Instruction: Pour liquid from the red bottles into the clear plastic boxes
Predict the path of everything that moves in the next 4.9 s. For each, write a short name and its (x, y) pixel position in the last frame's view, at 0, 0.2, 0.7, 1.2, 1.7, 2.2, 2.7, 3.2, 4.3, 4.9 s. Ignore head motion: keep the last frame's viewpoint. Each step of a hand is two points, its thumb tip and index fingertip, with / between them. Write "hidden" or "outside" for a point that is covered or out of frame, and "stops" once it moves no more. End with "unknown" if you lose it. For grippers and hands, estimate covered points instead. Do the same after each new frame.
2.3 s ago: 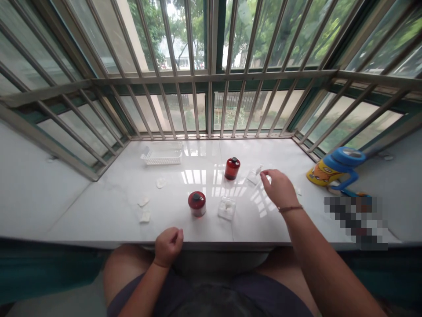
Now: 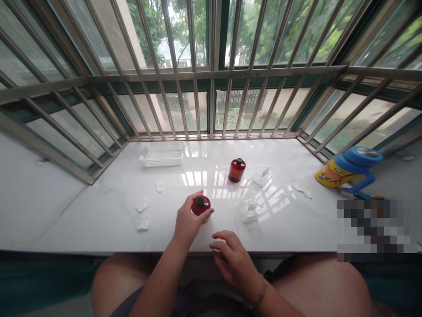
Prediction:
black bottle cap: (200, 202) (200, 202) (200, 201) (246, 204) (279, 214) stops
clear square plastic box: (250, 212) (250, 212) (250, 212) (250, 212) (250, 212) (254, 211) (249, 216) (247, 221) stops
white pump top: (251, 207) (251, 207) (251, 207) (251, 207) (251, 207) (254, 203) (248, 209) (246, 214) stops
left hand: (211, 209)/(200, 196) (211, 209)/(197, 201) (207, 210)/(194, 199) (211, 210)/(197, 199) (217, 222)/(215, 219) (257, 230)/(254, 205) (246, 220)/(250, 205) (241, 226)/(247, 214) (250, 231)/(242, 213) (250, 230)/(245, 210)
right hand: (219, 253)/(210, 248) (220, 252)/(211, 247) (198, 208)/(195, 200) (244, 208)/(244, 201) (279, 211)/(281, 214) (263, 206)/(261, 200) (252, 219)/(253, 209) (243, 220)/(250, 210) (259, 222)/(265, 206) (254, 229)/(257, 209)

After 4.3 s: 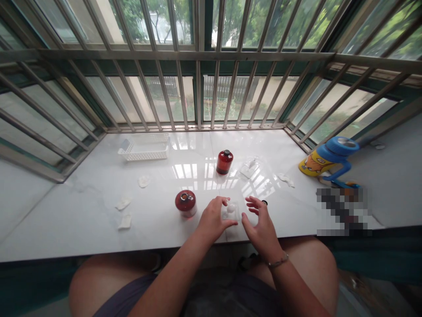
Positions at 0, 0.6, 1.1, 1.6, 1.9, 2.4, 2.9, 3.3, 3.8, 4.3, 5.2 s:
white pump top: (231, 208) (231, 209) (231, 208) (231, 207) (235, 205) (240, 207) (240, 209) (240, 208) (270, 201) (296, 183) (290, 183)
left hand: (236, 223)/(228, 206) (236, 222)/(231, 203) (231, 220)/(229, 202) (230, 218)/(230, 205) (234, 221)/(226, 206) (236, 222)/(227, 206) (234, 221)/(226, 207) (236, 222)/(226, 207) (237, 224)/(226, 210) (236, 234)/(229, 209) (187, 236)/(193, 236)
right hand: (244, 214)/(250, 198) (239, 221)/(242, 201) (234, 218)/(240, 200) (230, 212)/(239, 196) (235, 211)/(243, 197) (239, 213)/(251, 197) (238, 213)/(251, 195) (240, 212)/(254, 192) (264, 203)/(282, 188) (292, 181)/(303, 176) (264, 212)/(260, 207)

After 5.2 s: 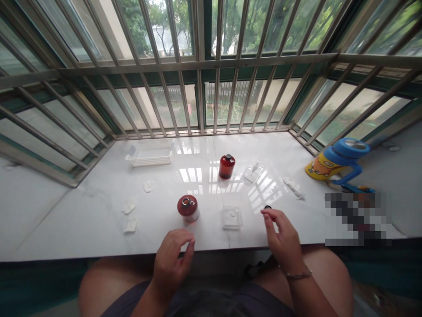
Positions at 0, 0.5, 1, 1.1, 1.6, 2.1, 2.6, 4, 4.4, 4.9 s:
red bottle: (189, 209) (189, 209) (188, 213) (189, 216) (195, 224) (196, 227) (217, 247) (256, 227) (254, 227) (241, 229)
clear square plastic box: (231, 218) (229, 217) (226, 215) (226, 215) (226, 216) (225, 213) (225, 213) (225, 213) (221, 215) (208, 231)
left hand: (189, 241)/(194, 241) (198, 218)/(178, 199) (198, 217)/(183, 202) (200, 222)/(185, 204) (206, 232)/(192, 211) (205, 233)/(193, 214) (233, 259)/(210, 229) (227, 228)/(216, 200) (223, 225)/(219, 202) (212, 243)/(207, 216)
right hand: (267, 218)/(263, 213) (225, 224)/(236, 202) (225, 229)/(235, 207) (227, 234)/(233, 213) (221, 227)/(236, 203) (228, 228)/(236, 209) (217, 256)/(222, 229) (244, 233)/(260, 214) (244, 232)/(257, 213) (242, 234)/(243, 215)

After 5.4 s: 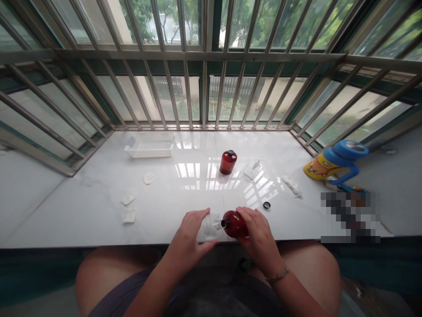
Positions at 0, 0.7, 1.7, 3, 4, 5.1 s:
red bottle: (236, 225) (234, 223) (235, 222) (236, 220) (237, 216) (237, 216)
right hand: (243, 229)/(237, 211) (242, 224)/(233, 209) (242, 225)/(232, 209) (241, 221)/(231, 208) (239, 218)/(229, 206) (238, 217)/(227, 206)

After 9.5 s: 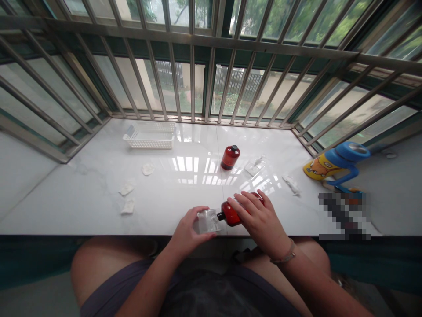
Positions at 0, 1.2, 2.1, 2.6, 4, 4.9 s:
red bottle: (239, 210) (240, 210) (237, 204) (230, 195) (231, 187) (230, 186)
clear square plastic box: (208, 222) (208, 221) (207, 210) (204, 199) stops
left hand: (214, 234)/(209, 210) (214, 233)/(209, 209) (214, 220)/(207, 199) (211, 207)/(205, 189) (210, 205)/(206, 183) (209, 205)/(206, 183)
right hand: (240, 211)/(229, 200) (242, 211)/(230, 200) (239, 205)/(229, 193) (234, 197)/(227, 184) (233, 188)/(225, 178) (234, 186)/(224, 177)

